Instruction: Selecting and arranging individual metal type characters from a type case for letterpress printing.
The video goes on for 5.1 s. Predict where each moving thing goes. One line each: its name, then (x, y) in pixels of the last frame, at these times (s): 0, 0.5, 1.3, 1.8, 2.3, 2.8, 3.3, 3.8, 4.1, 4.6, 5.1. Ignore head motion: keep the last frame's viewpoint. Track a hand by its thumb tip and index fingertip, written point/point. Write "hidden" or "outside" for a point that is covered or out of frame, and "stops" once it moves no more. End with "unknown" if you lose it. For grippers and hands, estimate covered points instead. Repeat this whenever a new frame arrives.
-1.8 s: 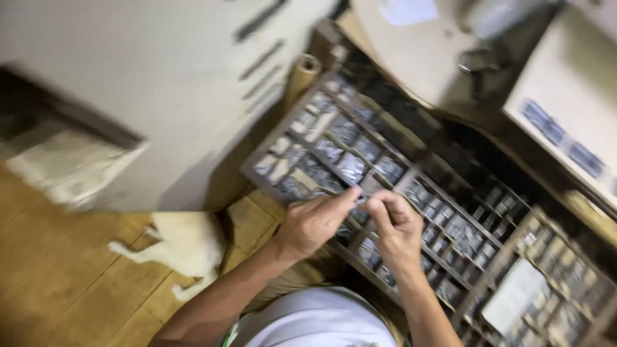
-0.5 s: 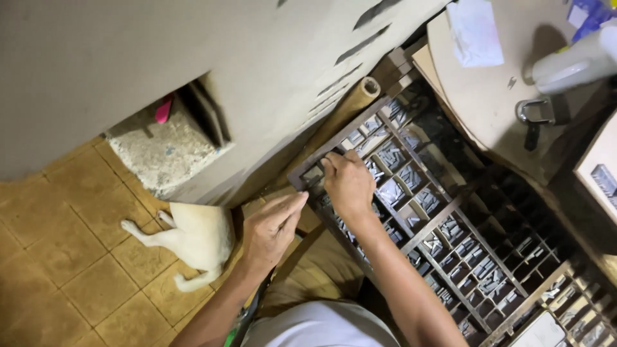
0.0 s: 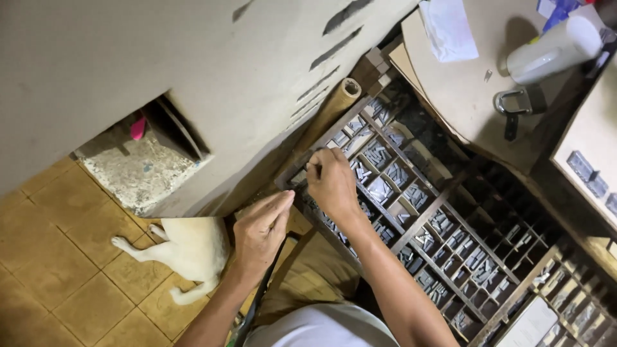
small stack of metal type: hidden (307, 192) (315, 198) (362, 232) (417, 275) (417, 286) (325, 233) (359, 240) (419, 255) (410, 245) (408, 241)
single metal type piece: hidden hidden hidden (368, 229) (419, 276) (421, 285) hidden hidden hidden hidden hidden
left hand: (287, 203)/(295, 191) (308, 198)/(308, 180) (319, 203)/(319, 184) (359, 234)/(370, 212) (418, 280)/(436, 258) (415, 286)/(429, 282) (327, 234)/(329, 227) (359, 242)/(360, 230) (417, 257)/(423, 249) (412, 243)/(413, 237) (409, 240)/(410, 233)
right hand: (313, 167)/(313, 170) (329, 188)/(325, 179) (345, 187)/(341, 187) (369, 235)/(373, 218) (428, 281)/(428, 261) (430, 288)/(429, 268) (398, 290)/(396, 282) (450, 322)/(448, 317) (465, 327)/(464, 321) outside outside

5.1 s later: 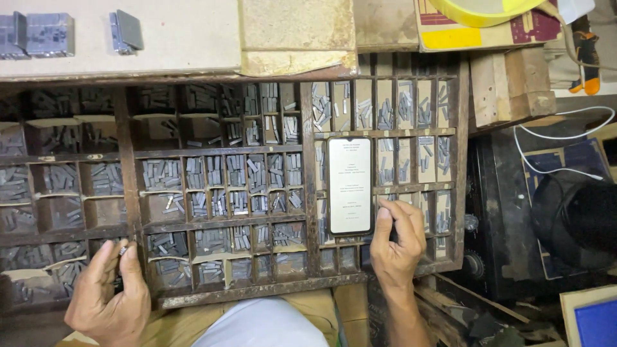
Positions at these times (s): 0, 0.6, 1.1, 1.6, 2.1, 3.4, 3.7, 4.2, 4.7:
small stack of metal type: (122, 250) (122, 254) (108, 268) stops
left hand: (126, 246)/(107, 244) (130, 251)/(111, 246) (119, 267)/(101, 259) (119, 268)/(104, 259) stops
right hand: (385, 211)/(381, 200) (379, 226)/(380, 223) (260, 289)/(258, 284) (258, 288)/(255, 283) (259, 291)/(254, 287) (253, 269)/(262, 268) (276, 279)/(277, 276) (253, 282)/(256, 279) (240, 284)/(244, 279)

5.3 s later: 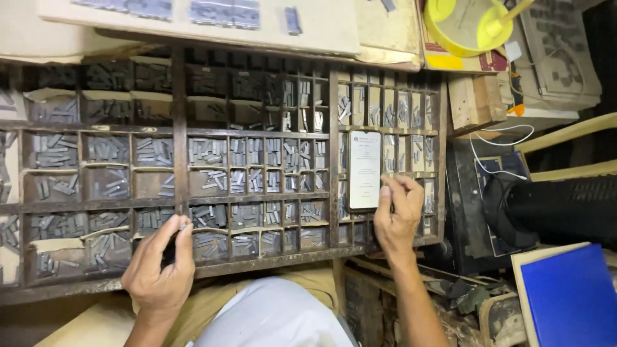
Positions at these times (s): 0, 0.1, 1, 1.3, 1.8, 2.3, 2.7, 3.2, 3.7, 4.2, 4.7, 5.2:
right hand: (386, 190)/(383, 178) (388, 192)/(386, 178) (389, 197)/(383, 184) (390, 198)/(384, 185) (386, 193)/(379, 181) (388, 189)/(382, 175) (392, 174)/(388, 160) (393, 169)/(389, 156) (369, 208)/(363, 195) (378, 197)/(380, 178) stops

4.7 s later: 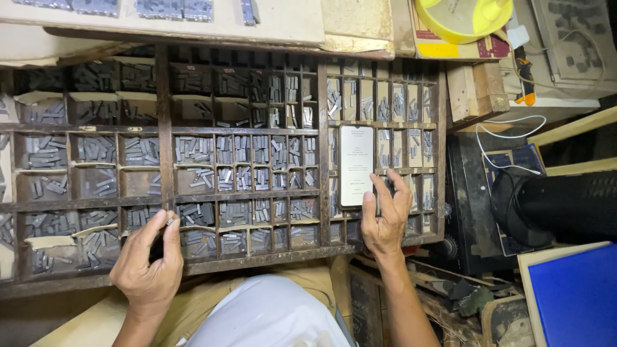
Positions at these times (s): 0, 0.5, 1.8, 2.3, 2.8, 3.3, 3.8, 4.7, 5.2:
small stack of metal type: (170, 220) (169, 221) (168, 220) (168, 221) (172, 223) (174, 226) (164, 232) (144, 230) (141, 230)
left hand: (174, 219)/(163, 213) (173, 218)/(162, 212) (171, 219)/(161, 212) (172, 219)/(160, 214) (179, 228)/(163, 217) (183, 228)/(162, 217) (179, 236)/(151, 221) (150, 229)/(138, 218) (147, 229)/(136, 218)
right hand: (369, 195)/(373, 176) (369, 196)/(372, 177) (373, 197)/(376, 178) (373, 200)/(377, 183) (372, 198)/(376, 182) (368, 199)/(372, 183) (326, 229)/(323, 221) (238, 249)/(242, 238) (265, 259)/(258, 246)

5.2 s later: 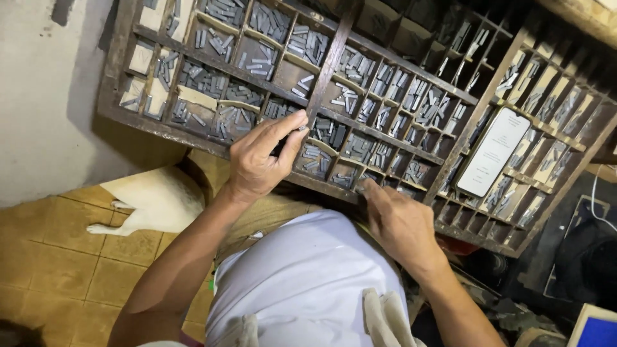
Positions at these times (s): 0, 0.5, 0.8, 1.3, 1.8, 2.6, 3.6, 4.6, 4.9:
small stack of metal type: (303, 127) (304, 127) (306, 127) (304, 127) (319, 148) (382, 200) (366, 189) (256, 103) (254, 99)
single metal type piece: hidden hidden hidden hidden (362, 187) (391, 187) (374, 191) hidden hidden
left hand: (305, 129)/(307, 114) (306, 129)/(309, 115) (306, 128)/(310, 115) (307, 130)/(309, 115) (319, 153)/(321, 134) (380, 202)/(391, 192) (371, 192)/(379, 174) (257, 100)/(261, 94) (255, 96)/(260, 92)
right hand: (372, 204)/(368, 189) (351, 209)/(356, 177) (363, 216)/(357, 186) (361, 184)/(366, 195) (368, 186)/(365, 187) (402, 189)/(404, 176) (373, 196)/(379, 189) (367, 176)/(363, 163) (387, 184)/(391, 179)

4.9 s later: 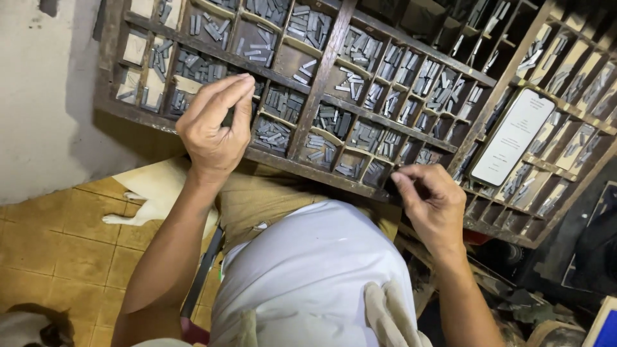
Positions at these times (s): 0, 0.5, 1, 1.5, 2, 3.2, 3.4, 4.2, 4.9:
small stack of metal type: (250, 90) (252, 87) (318, 136) (387, 187) (384, 190) (374, 185) (375, 186) (294, 112) (292, 111)
single metal type piece: hidden hidden (345, 171) (388, 178) (391, 187) (383, 186) hidden hidden hidden
left hand: (251, 86)/(255, 81) (252, 85)/(256, 79) (258, 104)/(267, 102) (380, 187)/(399, 178) (381, 191)/(398, 179) (385, 188)/(397, 174) (385, 189)/(395, 176) (301, 112)/(300, 98) (297, 112)/(296, 98)
right hand: (393, 174)/(398, 169) (349, 165)/(352, 157) (354, 173)/(354, 171) (397, 182)/(403, 170) (400, 190)/(405, 176) (386, 183)/(383, 174) (385, 183)/(383, 174) (361, 179)/(364, 175) (380, 185)/(384, 180)

